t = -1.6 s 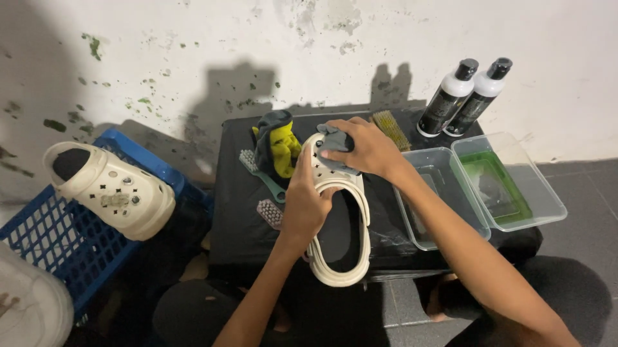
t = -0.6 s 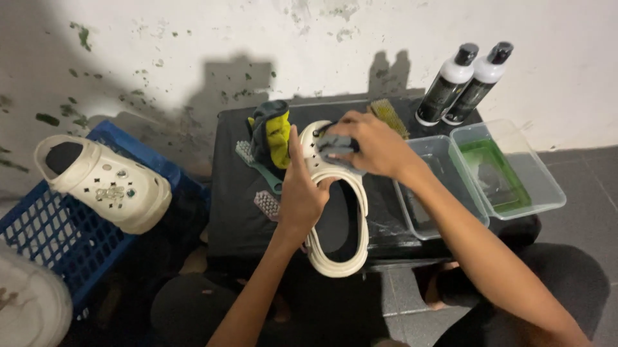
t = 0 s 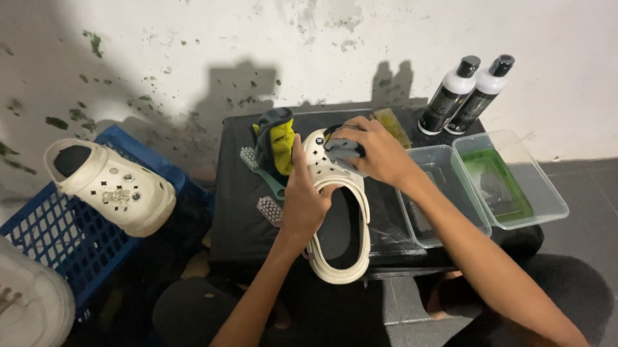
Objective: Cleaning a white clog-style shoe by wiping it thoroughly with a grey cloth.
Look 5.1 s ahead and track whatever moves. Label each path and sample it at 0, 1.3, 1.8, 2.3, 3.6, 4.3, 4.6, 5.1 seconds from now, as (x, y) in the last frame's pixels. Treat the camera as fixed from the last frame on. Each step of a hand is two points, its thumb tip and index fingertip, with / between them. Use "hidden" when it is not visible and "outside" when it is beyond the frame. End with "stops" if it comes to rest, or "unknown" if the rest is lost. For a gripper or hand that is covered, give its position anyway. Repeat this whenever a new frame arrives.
grey cloth: (344, 150) (343, 155) (335, 145) (298, 154) (321, 132) (353, 148) (352, 152) (359, 159)
left hand: (337, 179)/(298, 133) (331, 178)/(312, 138) (332, 177)/(299, 135) (332, 182)/(289, 138) (336, 186)/(303, 143) (337, 186)/(323, 151) (337, 183)/(324, 154) (336, 184)/(323, 156)
right hand: (347, 158)/(333, 137) (339, 156)/(365, 171) (331, 142)/(337, 117) (293, 175)/(290, 161) (314, 140)/(326, 119) (349, 157)/(365, 117) (353, 149)/(358, 132) (356, 160)/(367, 170)

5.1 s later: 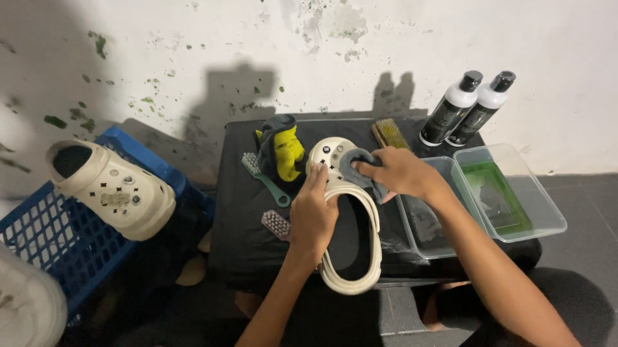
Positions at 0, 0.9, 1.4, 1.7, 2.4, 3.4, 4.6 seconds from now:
grey cloth: (360, 169) (314, 147) (311, 149) (313, 162) (325, 143) (343, 147) (348, 140)
left hand: (337, 193)/(325, 165) (343, 196)/(304, 153) (339, 193)/(298, 150) (338, 192)/(300, 149) (339, 194)/(307, 152) (338, 194)/(319, 164) (325, 198)/(320, 157)
right hand: (357, 170)/(368, 180) (307, 161)/(305, 142) (307, 163)/(307, 149) (308, 186)/(307, 171) (316, 146)/(328, 128) (346, 156)/(344, 126) (333, 141)/(341, 127)

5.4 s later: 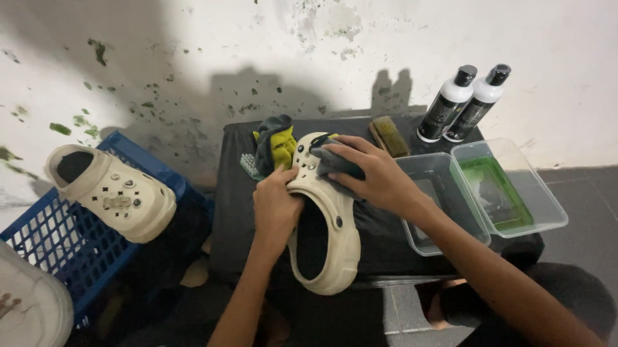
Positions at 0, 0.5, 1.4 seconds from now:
left hand: (303, 186)/(299, 163) (308, 183)/(299, 148) (310, 183)/(301, 153)

